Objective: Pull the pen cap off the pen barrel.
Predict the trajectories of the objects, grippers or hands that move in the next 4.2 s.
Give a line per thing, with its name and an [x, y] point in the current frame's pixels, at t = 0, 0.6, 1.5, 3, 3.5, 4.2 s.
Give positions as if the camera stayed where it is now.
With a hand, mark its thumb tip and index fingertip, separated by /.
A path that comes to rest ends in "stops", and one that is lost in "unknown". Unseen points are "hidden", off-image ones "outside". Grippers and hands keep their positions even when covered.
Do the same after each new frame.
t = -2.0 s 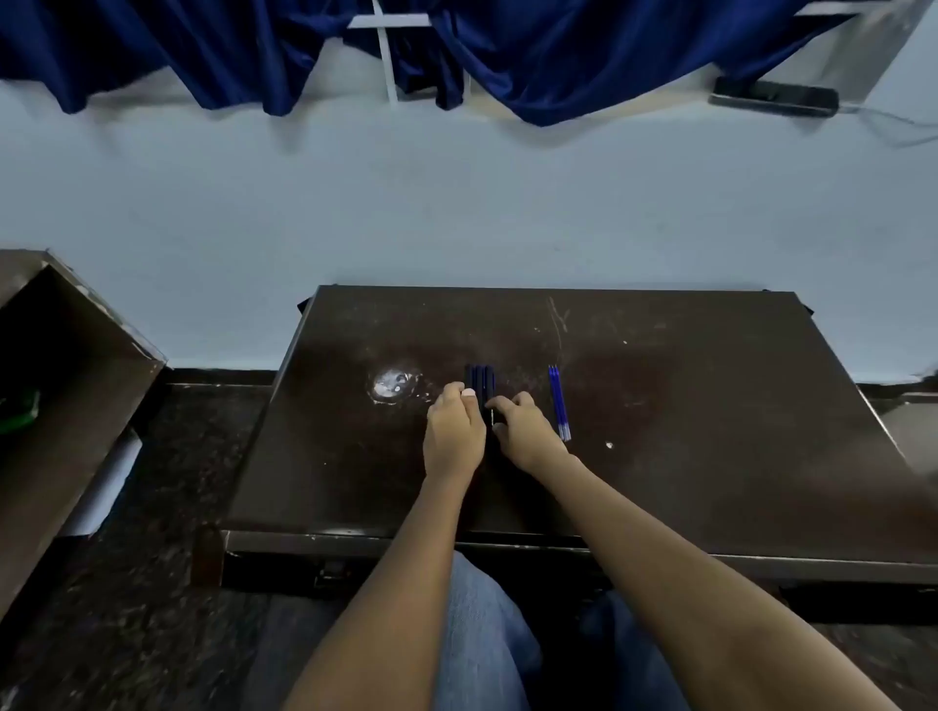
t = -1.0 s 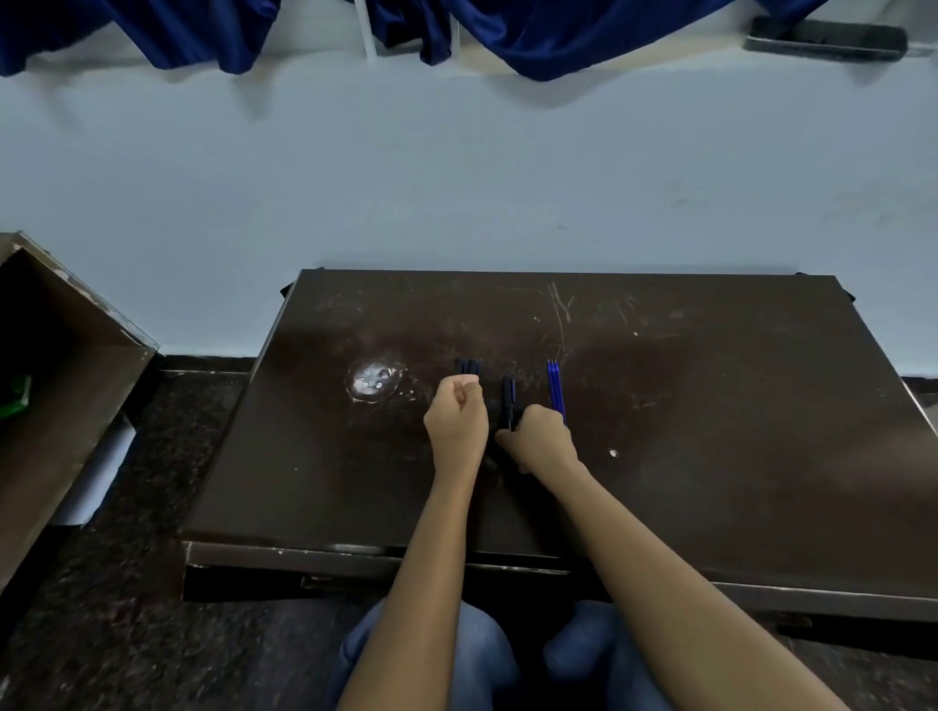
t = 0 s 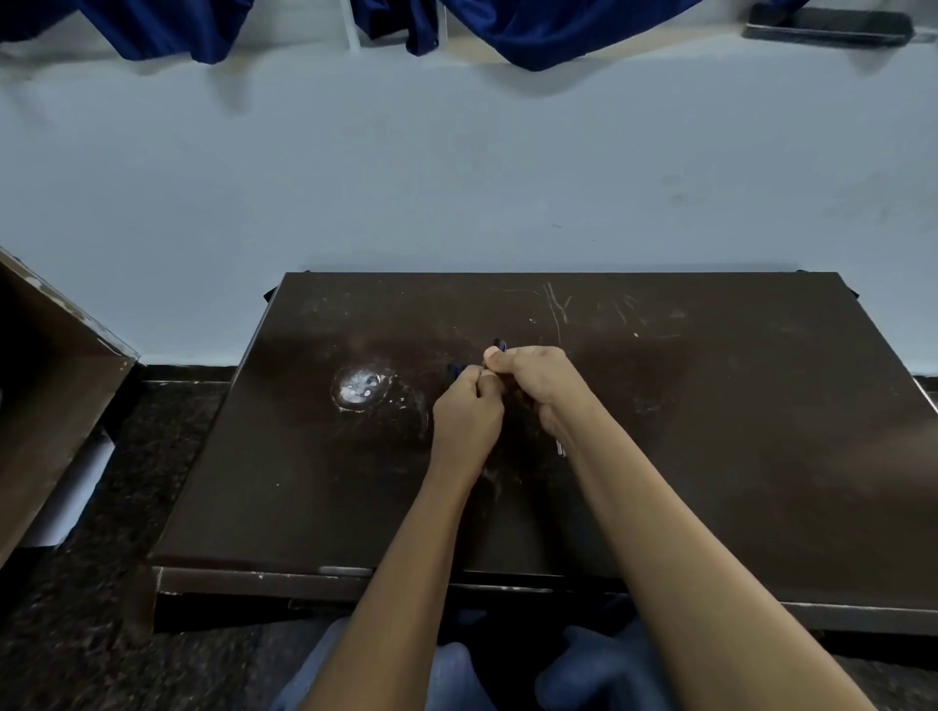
black pen cap: [500, 347] [504, 389] [508, 440] stops
black pen grip with blue tip: hidden [469, 357] [501, 351] [503, 358] [518, 344] [504, 355]
left hand: [483, 375]/[496, 394] [464, 375]/[484, 380] [489, 365]/[504, 402] [491, 373]/[488, 381] [500, 357]/[506, 394] [489, 366]/[506, 397]
right hand: [490, 361]/[495, 369] [492, 424]/[509, 420] [492, 356]/[491, 363] [498, 340]/[501, 373] [501, 337]/[500, 388] [492, 356]/[488, 350]

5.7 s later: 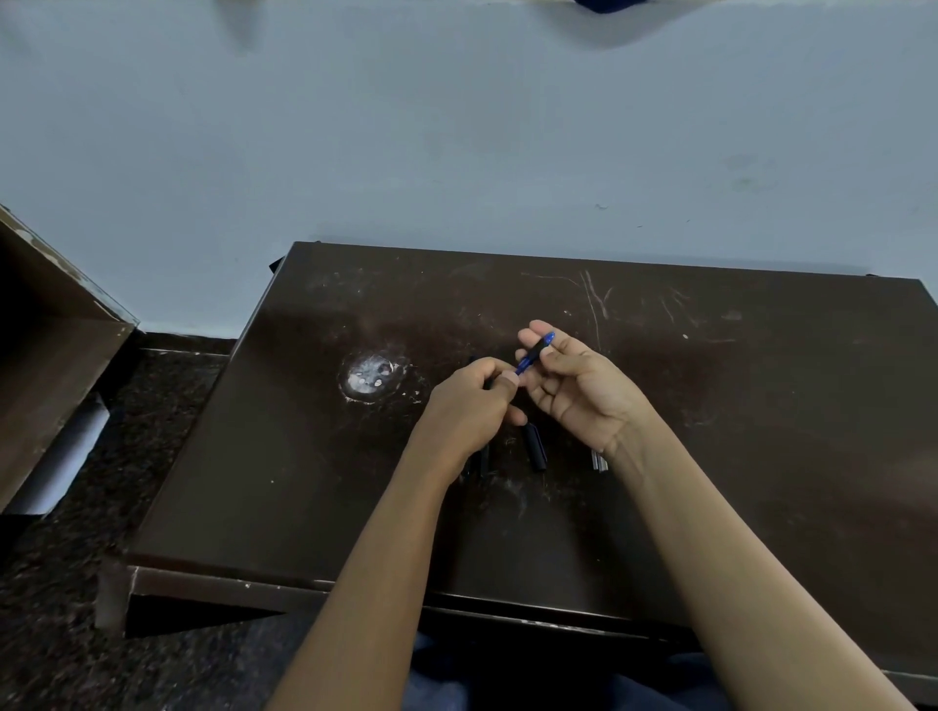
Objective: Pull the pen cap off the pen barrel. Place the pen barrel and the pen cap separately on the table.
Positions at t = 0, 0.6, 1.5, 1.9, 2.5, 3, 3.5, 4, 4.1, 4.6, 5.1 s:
black pen grip with blue tip: [535, 352] [533, 393] [547, 403] [547, 403] [547, 403] [547, 403] [547, 403] [530, 393] [527, 394] [516, 395] [516, 395]
blue ink refill: hidden [515, 353] [545, 350] [502, 298] [486, 322] [487, 322] [515, 324] stops
left hand: [514, 367]/[529, 377] [491, 369]/[513, 379] [504, 376]/[520, 388] [490, 370]/[510, 379] [492, 369]/[514, 379] [493, 368]/[514, 376] [486, 381]/[499, 381] [491, 373]/[509, 378] [489, 372]/[504, 375] [486, 377]/[499, 377] [484, 386]/[497, 389]
right hand: [538, 352]/[528, 325] [533, 399]/[532, 384] [551, 337]/[545, 328] [523, 308]/[512, 305] [504, 317]/[498, 315] [503, 318]/[499, 315] [583, 347]/[576, 352] [528, 403]/[545, 390] [522, 396]/[535, 390] [579, 383]/[590, 378] [581, 390]/[594, 392]

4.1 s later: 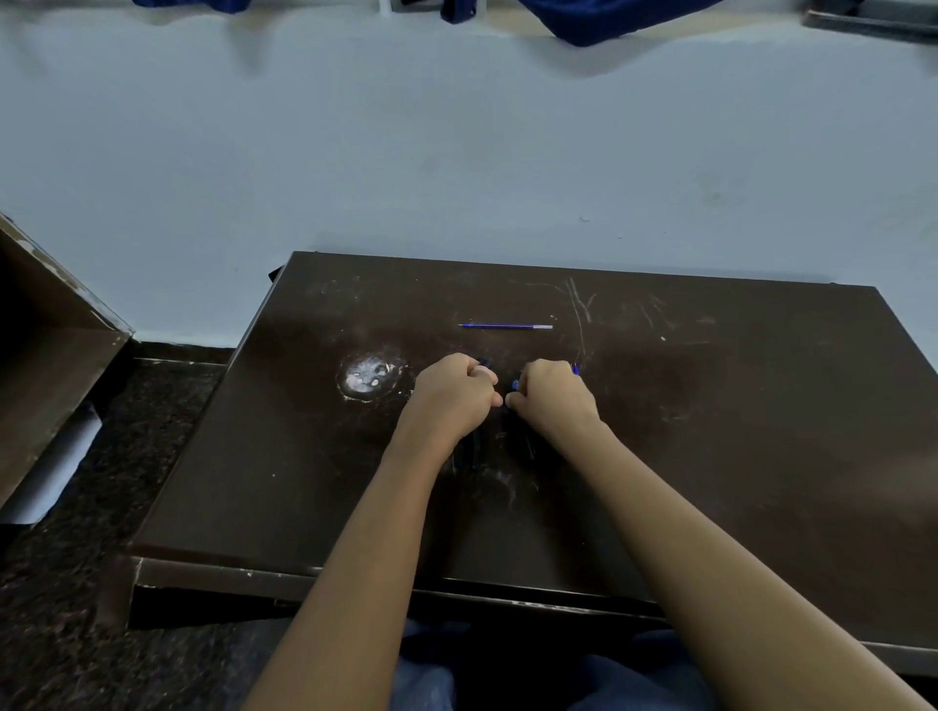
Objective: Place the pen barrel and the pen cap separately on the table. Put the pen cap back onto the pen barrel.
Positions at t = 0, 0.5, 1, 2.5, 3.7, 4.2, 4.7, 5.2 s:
black pen grip with blue tip: [516, 388] [505, 389] [505, 389] [505, 389] [505, 390] [526, 314] [534, 307] [494, 340]
blue ink refill: [584, 415] [584, 415] [582, 417] [538, 306] [493, 330] [494, 337] [498, 334] hidden
left hand: [480, 368]/[494, 372] [477, 372]/[490, 372] [475, 381]/[488, 384] [477, 355]/[503, 370] [460, 347]/[490, 361] stops
right hand: [511, 395]/[523, 389] [565, 382]/[575, 377] [566, 389]/[579, 391] [553, 294]/[547, 298] [521, 386]/[510, 373] [544, 313]/[534, 306] [552, 303]/[537, 299] [511, 329]/[499, 327]

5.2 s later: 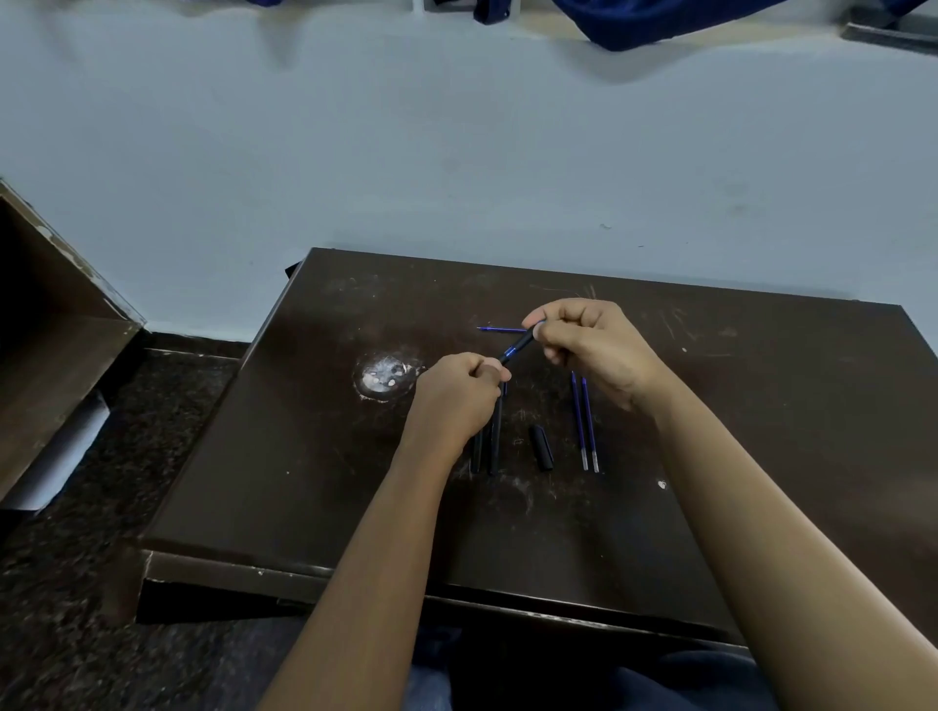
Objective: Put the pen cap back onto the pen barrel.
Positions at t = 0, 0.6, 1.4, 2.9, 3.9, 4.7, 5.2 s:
black pen barrel: [495, 367] [488, 365] [494, 363] [506, 396] [520, 371] [494, 371] [501, 371]
black pen cap: [542, 447] [542, 447] [542, 447] [542, 447] [542, 447] [542, 447] [539, 387]
left hand: [489, 356]/[512, 369] [481, 362]/[507, 365] [481, 344]/[512, 373] [525, 380]/[518, 395] [515, 362]/[549, 383] [478, 369]/[507, 387] [486, 370]/[514, 385]
right hand: [536, 333]/[524, 331] [521, 327]/[513, 317] [508, 321]/[506, 323] [522, 350]/[512, 348] [531, 334]/[505, 330] [529, 343]/[527, 372] [546, 370]/[551, 362]

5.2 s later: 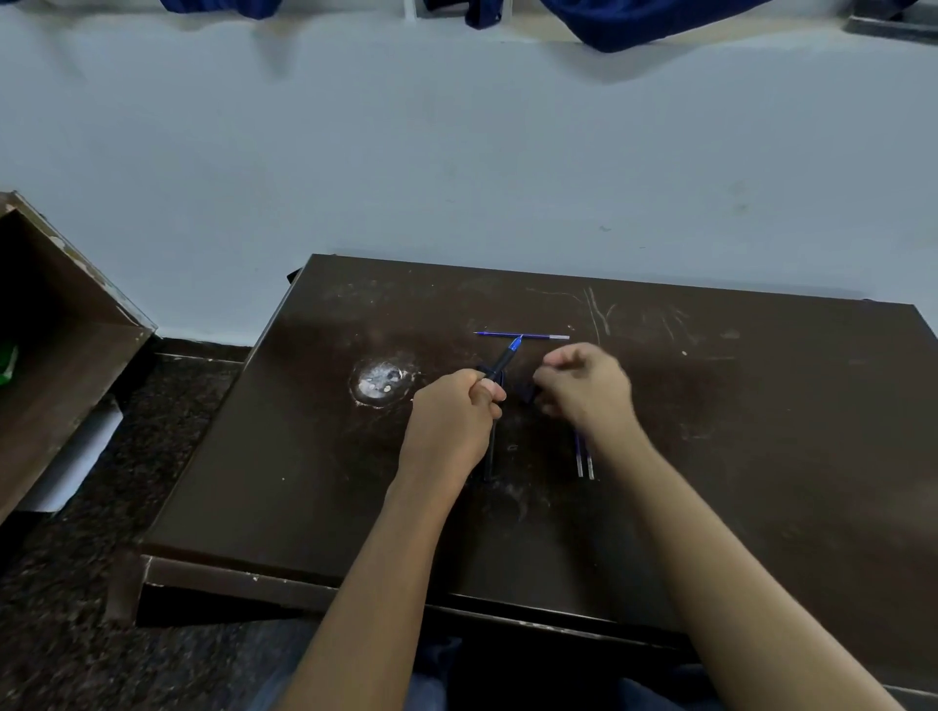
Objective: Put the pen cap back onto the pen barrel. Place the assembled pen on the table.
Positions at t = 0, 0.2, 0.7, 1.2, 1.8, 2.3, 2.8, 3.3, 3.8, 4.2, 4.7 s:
black pen barrel: [491, 378] [501, 383] [499, 382] [493, 379] [507, 414] [544, 452] [543, 453] [544, 449] hidden hidden hidden
black pen cap: [532, 393] [574, 340] [524, 350] [513, 351] [507, 382] [536, 395] [535, 393] [541, 390] stops
left hand: [475, 378]/[504, 393] [486, 377]/[510, 394] [489, 380]/[515, 394] [491, 381]/[511, 395] [515, 413]/[509, 426] [502, 404]/[492, 395] [500, 405]/[494, 398] [499, 406]/[493, 396] [482, 404]/[486, 391] [477, 401]/[483, 388] [475, 399]/[482, 387]
right hand: [540, 376]/[544, 368] [584, 329]/[590, 325] [523, 351]/[530, 334] [497, 361]/[520, 335] [510, 398]/[528, 385] [541, 415]/[544, 408] [539, 437]/[549, 412] [538, 432]/[549, 414] [502, 417]/[516, 403] [494, 439]/[510, 425] [490, 445]/[509, 434]

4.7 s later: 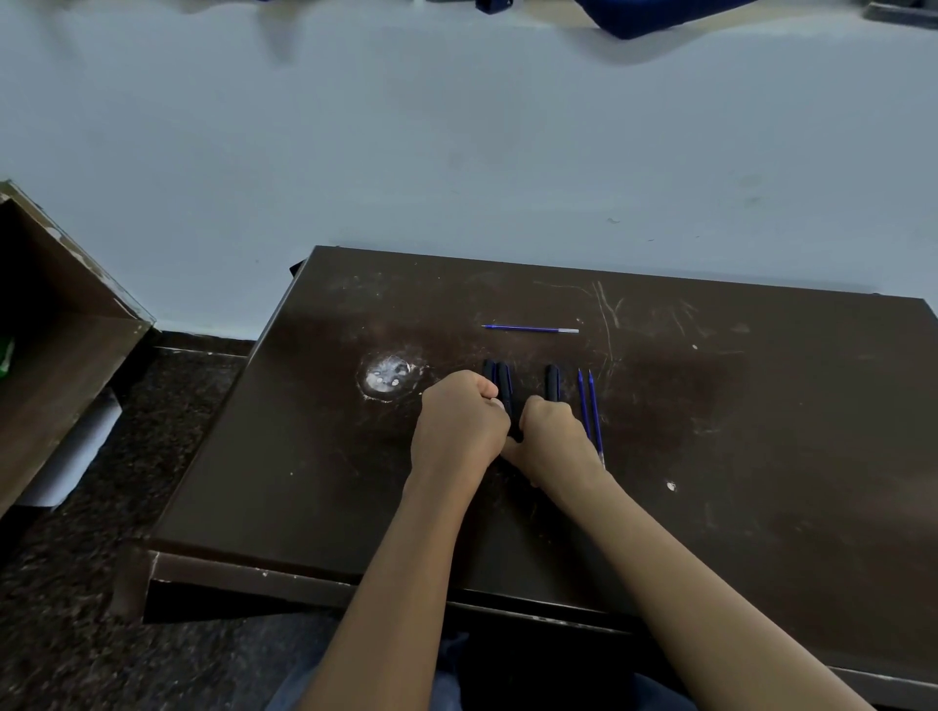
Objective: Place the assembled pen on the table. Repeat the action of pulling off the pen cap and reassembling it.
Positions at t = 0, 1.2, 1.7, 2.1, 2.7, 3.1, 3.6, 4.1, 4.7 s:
black pen barrel: [514, 427] [510, 376] [504, 376] [505, 381] [480, 366] [484, 364] [498, 369] [520, 373] [528, 356]
black pen cap: [506, 380] [533, 354] [531, 352] [534, 353] [543, 403] [518, 460] [527, 464] stops
left hand: [489, 393]/[494, 381] [516, 364]/[522, 401] [522, 356]/[516, 389] [536, 363]/[541, 378] [470, 376]/[483, 390] [485, 363]/[499, 373] [499, 376]/[511, 393] [514, 379]/[532, 413] [532, 345]/[545, 382]
right hand: [500, 439]/[520, 428] [514, 348]/[516, 360] [524, 336]/[512, 338] [535, 336]/[523, 331] [546, 411]/[548, 403] [522, 469]/[522, 452] [514, 382]/[515, 387] [514, 351]/[516, 370] [536, 321]/[516, 309]

